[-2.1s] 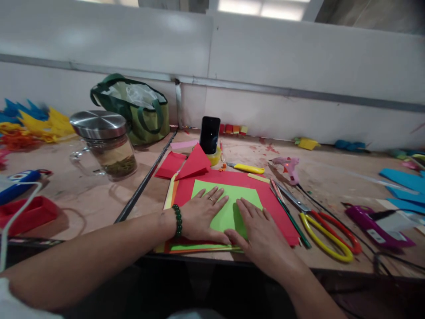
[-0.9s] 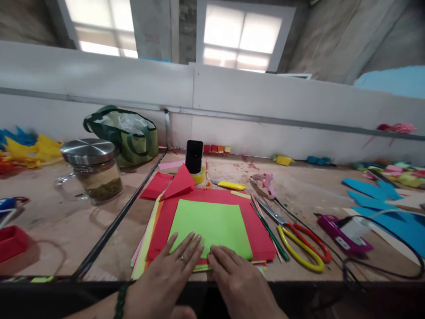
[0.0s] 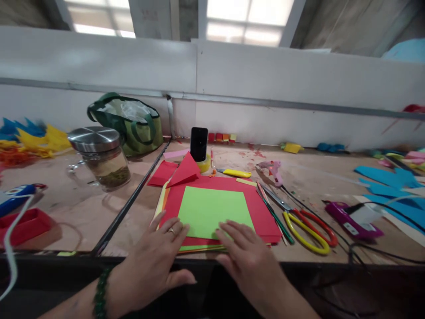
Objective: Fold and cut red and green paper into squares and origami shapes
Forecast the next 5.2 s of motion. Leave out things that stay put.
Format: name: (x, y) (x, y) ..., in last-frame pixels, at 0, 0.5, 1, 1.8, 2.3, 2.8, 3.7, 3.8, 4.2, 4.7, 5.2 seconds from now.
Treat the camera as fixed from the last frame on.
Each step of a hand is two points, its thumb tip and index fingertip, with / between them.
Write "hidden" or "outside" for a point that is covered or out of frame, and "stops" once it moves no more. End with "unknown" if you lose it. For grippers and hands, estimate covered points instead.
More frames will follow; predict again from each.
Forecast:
dark green craft knife: (280, 224) (280, 224) (280, 224) (280, 224) (280, 224) (280, 224) (278, 213) (277, 212) (281, 212) (278, 213) (278, 215)
left hand: (194, 283)/(191, 231) (178, 267)/(182, 234) (212, 263)/(217, 222) (236, 267)/(229, 224) (228, 258)/(222, 211) (173, 291)/(186, 239) (226, 215)/(223, 190) (226, 215)/(227, 188) (228, 203)/(237, 188) (234, 209)/(227, 193) (234, 200)/(233, 193)
right hand: (223, 251)/(216, 235) (251, 247)/(241, 237) (235, 248)/(227, 226) (256, 251)/(245, 237) (225, 261)/(219, 235) (270, 241)/(263, 234) (300, 226)/(292, 228) (297, 224)/(291, 228) (300, 226)/(294, 227) (295, 225)/(289, 226) (296, 225)/(290, 227)

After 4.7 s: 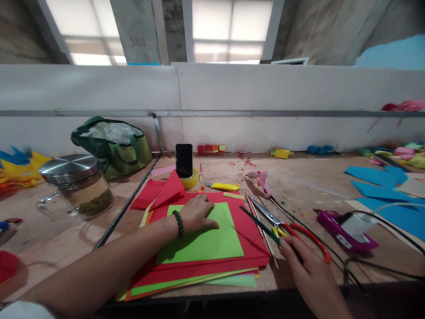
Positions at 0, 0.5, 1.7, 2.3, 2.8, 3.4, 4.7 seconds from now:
green paper square (folding sheet): (201, 234) (201, 233) hidden hidden hidden (209, 227) hidden
dark green craft knife: (265, 229) (266, 230) (268, 270) (264, 267) (266, 269) (273, 265) (256, 268)
left hand: (219, 227)/(213, 210) (219, 218)/(217, 210) unknown
right hand: (282, 243)/(278, 242) (282, 242)/(278, 243) (274, 272)/(271, 271) (271, 269)/(266, 268) (268, 270)/(263, 268) (278, 268)/(272, 264) (263, 270)/(258, 271)

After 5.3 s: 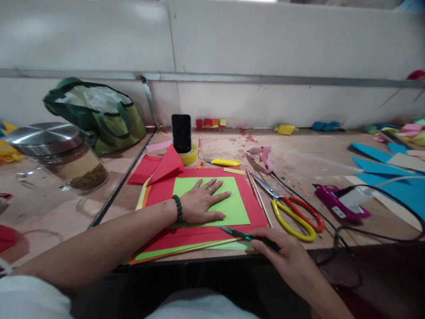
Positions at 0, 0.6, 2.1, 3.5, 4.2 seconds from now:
dark green craft knife: (247, 237) (234, 236) (219, 235) (191, 251) hidden
right hand: (250, 238)/(244, 235) (240, 239)/(235, 236) (227, 236)/(222, 232) (204, 251)/(202, 251) (249, 207)/(247, 198)

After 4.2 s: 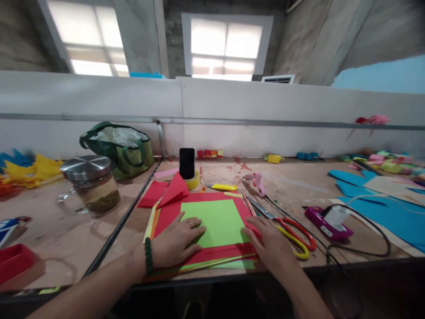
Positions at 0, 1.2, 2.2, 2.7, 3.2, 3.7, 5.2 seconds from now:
green paper square (folding sheet): (212, 222) (209, 202) (209, 214) (206, 215) (206, 217) (197, 217) (184, 242)
left hand: (200, 248)/(208, 233) (170, 209)/(184, 206) (208, 244)/(210, 199) (206, 229)/(203, 238) (200, 216)/(195, 222) (197, 200)/(193, 191) (193, 224)/(195, 224)
right hand: (247, 226)/(245, 219) (241, 223)/(231, 224) (231, 214)/(237, 199) (236, 233)/(233, 208) (209, 208)/(212, 202) (208, 206)/(219, 207) (197, 228)/(207, 231)

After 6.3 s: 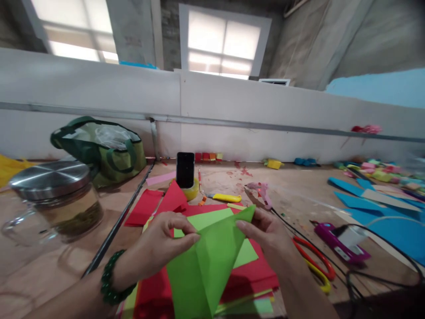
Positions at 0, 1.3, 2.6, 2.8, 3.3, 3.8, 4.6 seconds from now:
green paper square (folding sheet): (209, 260) (216, 264) (202, 269) (199, 269) (197, 276) stops
left hand: (199, 235)/(192, 244) (199, 245)/(193, 246) (205, 237)/(199, 242) (202, 237)/(200, 241) (198, 238)/(197, 243) stops
right hand: (237, 223)/(233, 217) (249, 217)/(253, 202) (238, 215)/(243, 206) (238, 219)/(241, 212) (229, 226)/(231, 236) (234, 233)/(227, 235) (247, 239)/(228, 235)

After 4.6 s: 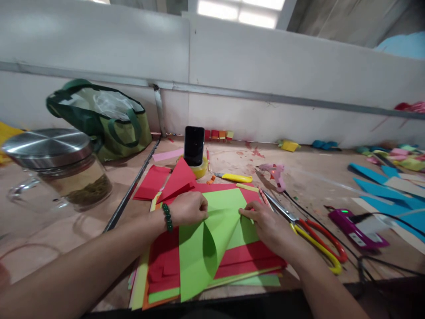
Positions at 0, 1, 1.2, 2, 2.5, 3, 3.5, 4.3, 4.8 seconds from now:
green paper square (folding sheet): (205, 246) (204, 249) (203, 252) (210, 234) (210, 242) (209, 239) (210, 236) (211, 236) (206, 236)
left hand: (204, 215)/(203, 217) (218, 218)/(239, 219) (225, 225)/(239, 220) (217, 270)/(226, 262) (200, 293)/(219, 274) (206, 314)/(223, 266) (213, 314)/(218, 275) (235, 317)/(232, 267) (234, 310)/(233, 266)
right hand: (258, 220)/(237, 214) (256, 218)/(237, 215) (256, 218)/(238, 216) (252, 216)/(238, 215) (237, 222)/(239, 218) (233, 224)/(241, 212) (240, 205)/(249, 206) (224, 209)/(237, 210) (210, 229)/(208, 210)

